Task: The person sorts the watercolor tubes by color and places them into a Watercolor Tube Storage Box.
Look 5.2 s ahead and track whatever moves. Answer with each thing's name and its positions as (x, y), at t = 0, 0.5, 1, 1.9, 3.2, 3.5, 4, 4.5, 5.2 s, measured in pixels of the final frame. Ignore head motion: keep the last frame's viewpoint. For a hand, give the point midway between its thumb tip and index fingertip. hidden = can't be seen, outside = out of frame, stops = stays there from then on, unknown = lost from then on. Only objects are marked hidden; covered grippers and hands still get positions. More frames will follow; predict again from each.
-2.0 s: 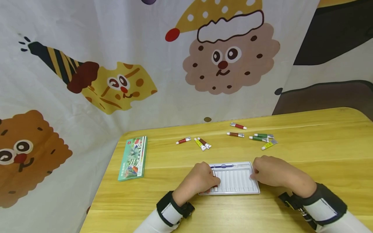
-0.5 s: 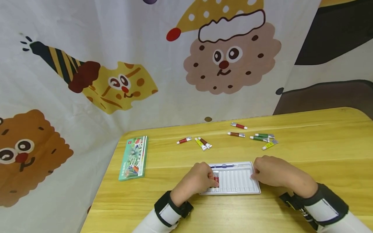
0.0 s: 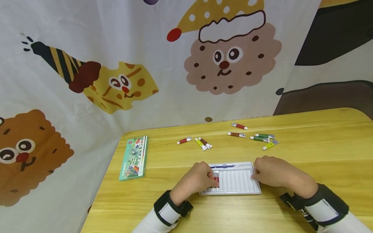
red watercolor tube: (184, 140) (184, 140) (184, 140) (187, 140) (210, 170) (216, 176) (221, 182) stops
left hand: (216, 186) (213, 182) (198, 150) (188, 143) (213, 169) (219, 176) (221, 184) (223, 184) (222, 187)

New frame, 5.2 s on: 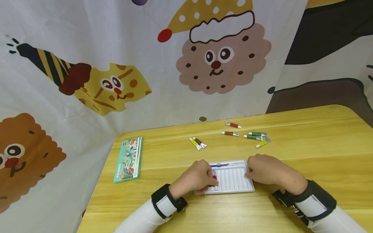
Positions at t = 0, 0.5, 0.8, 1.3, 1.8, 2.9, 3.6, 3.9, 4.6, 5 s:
crimson watercolor tube: (233, 125) (233, 125) (233, 125) (233, 125) (233, 125) (232, 125) (232, 124) (226, 129) (218, 152) (218, 161)
left hand: (216, 186) (216, 185) (216, 185) (215, 183) (214, 180) (198, 178) (195, 173) (204, 163) (222, 155) (221, 163)
right hand: (251, 178) (251, 177) (251, 178) (250, 178) (250, 177) (240, 128) (239, 129) (233, 134) (224, 160) (231, 165)

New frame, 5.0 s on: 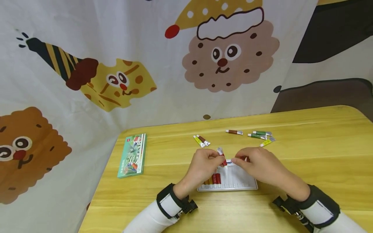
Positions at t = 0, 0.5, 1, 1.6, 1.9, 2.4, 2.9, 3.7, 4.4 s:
crimson watercolor tube: (223, 159) (222, 175) stops
left hand: (226, 161) (221, 176) (223, 180) (224, 181) (223, 179) (224, 180) (225, 180) (224, 178) (199, 144)
right hand: (236, 163) (256, 172) stops

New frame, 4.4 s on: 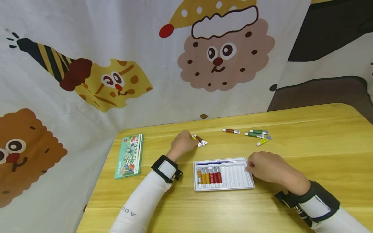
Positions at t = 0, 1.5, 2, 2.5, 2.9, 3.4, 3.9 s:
lemon yellow watercolor tube: (196, 141) (224, 160) (226, 165) (227, 162) (224, 162) (221, 170) (221, 173)
left hand: (196, 144) (224, 162) (226, 168) (212, 163) (195, 176) (193, 179) (193, 179)
right hand: (252, 172) (230, 163) (230, 169) (229, 166) (226, 168) (224, 177) (222, 177)

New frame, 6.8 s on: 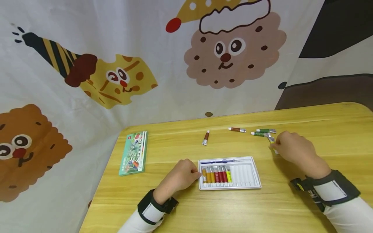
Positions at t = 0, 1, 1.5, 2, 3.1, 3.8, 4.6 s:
lemon yellow watercolor tube: (273, 145) (267, 144) (238, 162) (232, 173) stops
right hand: (278, 150) (272, 150) (241, 167) (237, 178) (238, 180) (237, 181) (226, 162)

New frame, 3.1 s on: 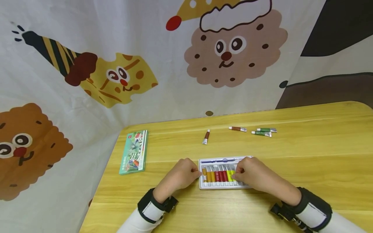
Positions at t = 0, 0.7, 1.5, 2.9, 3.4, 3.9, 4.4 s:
brown watercolor tube: (207, 136) (207, 136) (207, 136) (221, 134) (235, 152) (238, 169) (237, 172)
right hand: (238, 180) (238, 180) (226, 161) (224, 139) (236, 158) (238, 172) (237, 175)

